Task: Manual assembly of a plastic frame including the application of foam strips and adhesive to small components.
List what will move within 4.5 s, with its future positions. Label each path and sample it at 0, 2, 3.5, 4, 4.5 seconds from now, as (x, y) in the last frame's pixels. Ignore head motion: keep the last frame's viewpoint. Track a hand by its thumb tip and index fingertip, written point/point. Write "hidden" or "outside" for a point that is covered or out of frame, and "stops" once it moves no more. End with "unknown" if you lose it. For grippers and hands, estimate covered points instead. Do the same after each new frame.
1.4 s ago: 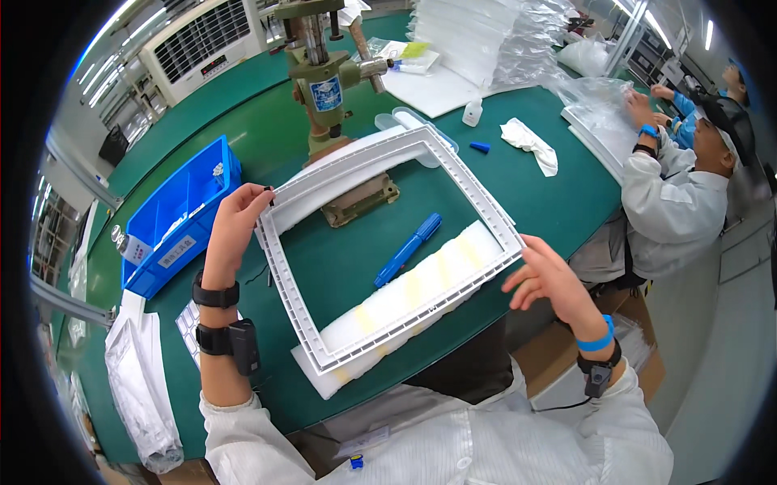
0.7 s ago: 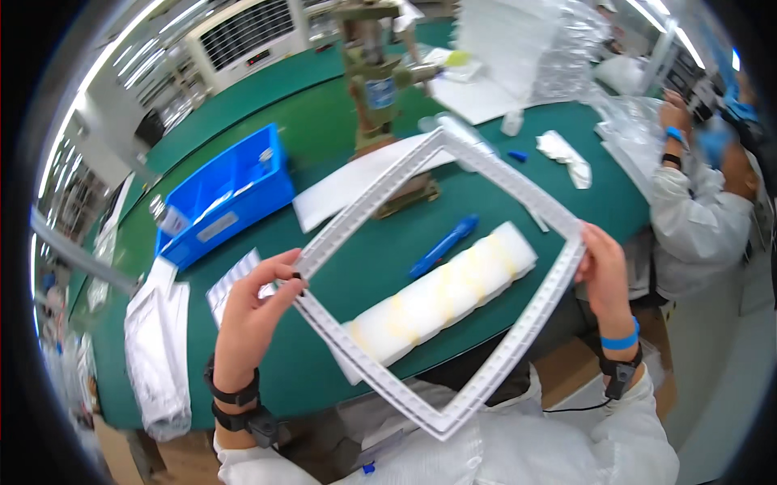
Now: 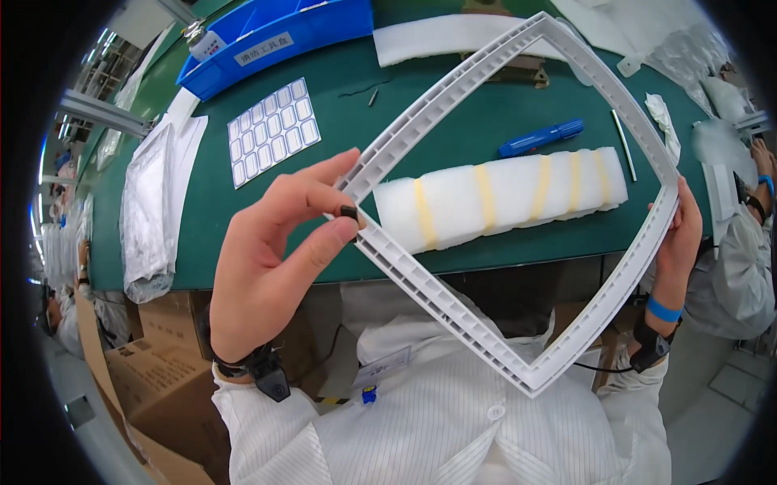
white rectangular plastic frame: (516, 200) (519, 145) stops
small black strip: (348, 215) (500, 24) stops
left hand: (350, 230)/(355, 215) (497, 24)/(489, 23) stops

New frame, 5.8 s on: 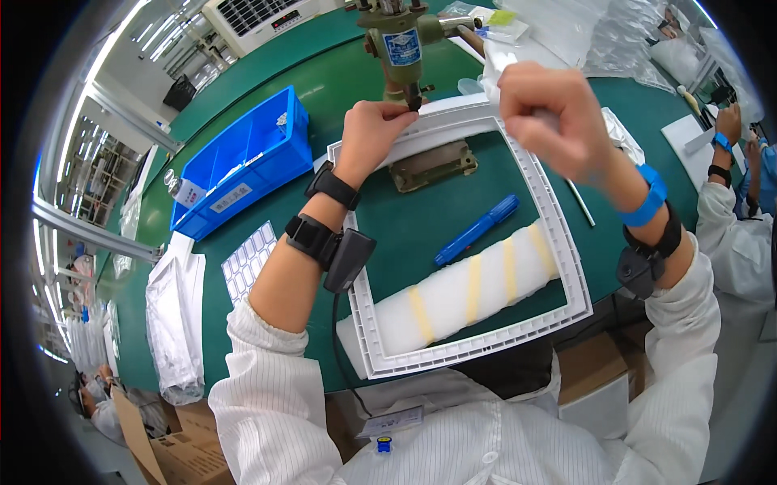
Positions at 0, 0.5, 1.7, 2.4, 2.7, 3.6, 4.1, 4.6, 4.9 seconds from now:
white rectangular plastic frame: (456, 238) (456, 238) (456, 238) (456, 238) (456, 238) (451, 235) (481, 253) (468, 268) (449, 212)
small black strip: (414, 109) (418, 109) (417, 109) (416, 110) (406, 109) (349, 144) (343, 162) (295, 387) (309, 333)
hand press lever with white cloth-wrapped grip: (495, 63) (491, 79) (484, 92) (483, 88) (489, 36) outside stops
left hand: (414, 116)/(404, 112) (415, 118)/(408, 112) (417, 118)/(410, 111) (417, 118)/(410, 112) (408, 116)/(398, 111) (349, 143)/(351, 146) (337, 163)/(345, 160) (301, 383)/(304, 377) (303, 336)/(307, 334)
right hand: (522, 123)/(528, 122) (502, 160)/(511, 159) (484, 178)/(497, 172) (484, 175)/(497, 170) (496, 91)/(513, 99) (647, 253)/(629, 245) (634, 294)/(621, 272) (580, 136)/(562, 138) (523, 92)/(511, 96)

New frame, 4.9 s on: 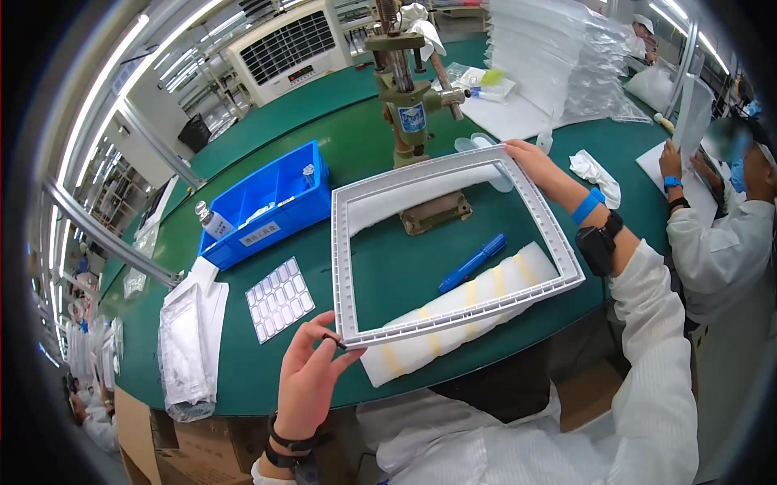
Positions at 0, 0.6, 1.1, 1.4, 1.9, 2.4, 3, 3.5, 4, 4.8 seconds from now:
small black strip: (335, 341) (355, 356) (370, 239) (414, 161) (417, 169) (426, 171) (419, 166) stops
hand press lever with white cloth-wrapped grip: (431, 46) (431, 46) (431, 46) (431, 46) (432, 58) (443, 49) (452, 61) (460, 72) (472, 93) (480, 92)
left hand: (330, 344)/(333, 341) (351, 359)/(353, 357) (370, 252)/(371, 248) (411, 167)/(407, 163) (418, 171)/(412, 169) (424, 177)/(416, 170) (420, 172)/(413, 167) stops
right hand: (508, 147)/(499, 151) (504, 159)/(496, 158) (507, 149)/(507, 148) (472, 39)/(469, 42) (412, 8)/(424, 7) outside outside outside (484, 50)/(487, 27) (485, 54)/(486, 30)

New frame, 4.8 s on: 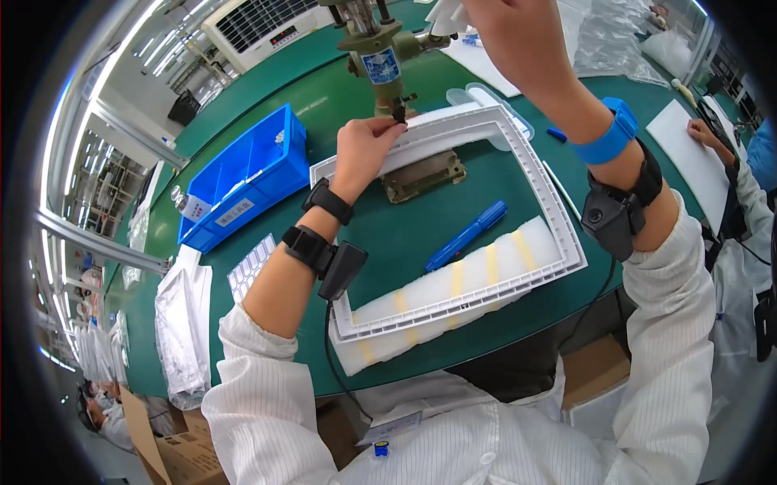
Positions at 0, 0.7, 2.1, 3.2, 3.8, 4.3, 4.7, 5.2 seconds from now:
hand press lever with white cloth-wrapped grip: (449, 17) (453, 21) (447, 22) (474, 60) (458, 34) (478, 85) stops
right hand: outside outside outside (497, 83)/(509, 68) (491, 29)/(490, 5) (509, 126)/(510, 121) (510, 127)/(472, 121) (512, 153)/(516, 154)

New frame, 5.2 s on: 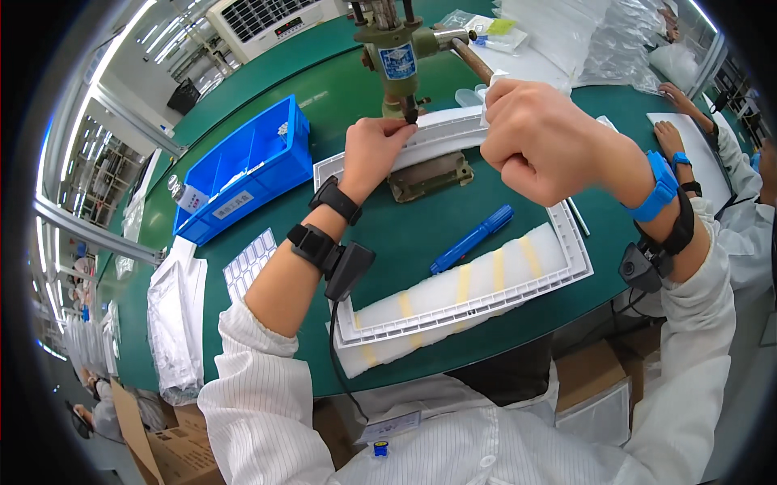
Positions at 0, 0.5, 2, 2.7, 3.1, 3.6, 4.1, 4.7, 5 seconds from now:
small black strip: (412, 121) (412, 122) (410, 121) (412, 122) (413, 121) (411, 125) (409, 124) (414, 119) (316, 138)
hand press lever with white cloth-wrapped grip: (493, 82) (488, 101) (480, 106) (483, 105) (483, 104) (484, 105) (480, 103) outside outside
left hand: (413, 129)/(405, 124) (413, 130)/(405, 124) (413, 130)/(405, 124) (414, 131)/(405, 125) (413, 131)/(404, 124) (411, 131)/(401, 127) (411, 131)/(398, 126) (411, 126)/(404, 123) (318, 147)/(322, 144)
right hand: (525, 159)/(530, 160) (501, 179)/(511, 177) (488, 190)/(498, 184) (493, 191)/(501, 182) (482, 189)/(495, 184) (480, 192)/(492, 184) (478, 191)/(492, 184) outside outside

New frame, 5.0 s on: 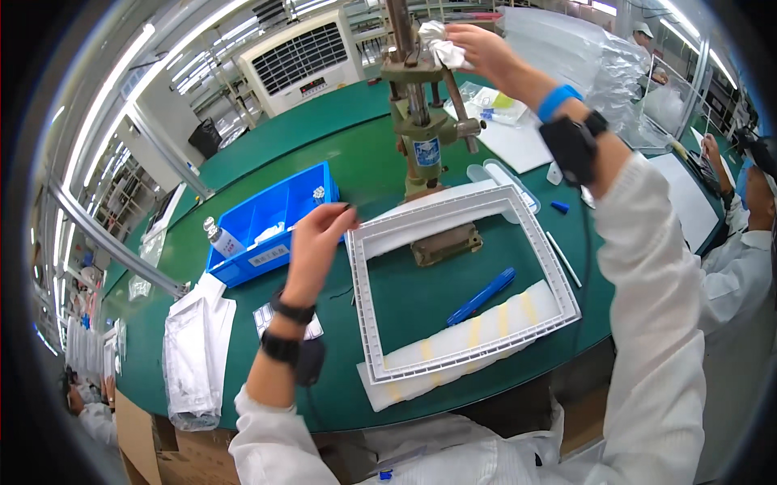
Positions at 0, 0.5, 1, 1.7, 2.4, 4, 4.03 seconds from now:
small black strip: (350, 207) (323, 299) (330, 299) (330, 299) (330, 299) hidden hidden
hand press lever with white cloth-wrapped grip: (446, 63) (433, 82) (433, 82) (433, 82) hidden hidden hidden
small translucent glue bottle: (555, 172) (555, 172) (553, 164) (575, 302) (530, 373) (525, 357) (524, 357)
left hand: (350, 215)/(353, 211) (318, 306)/(313, 307) (307, 300)/(316, 299) (332, 317)/(341, 309) (334, 318)/(345, 309) (343, 329)/(336, 299) (344, 329)/(336, 298)
right hand: (450, 35)/(441, 35) (600, 197)/(597, 189) (548, 162)/(554, 162) (587, 304)/(584, 282) (544, 388)/(551, 357) (547, 383)/(542, 346) (546, 382)/(542, 346)

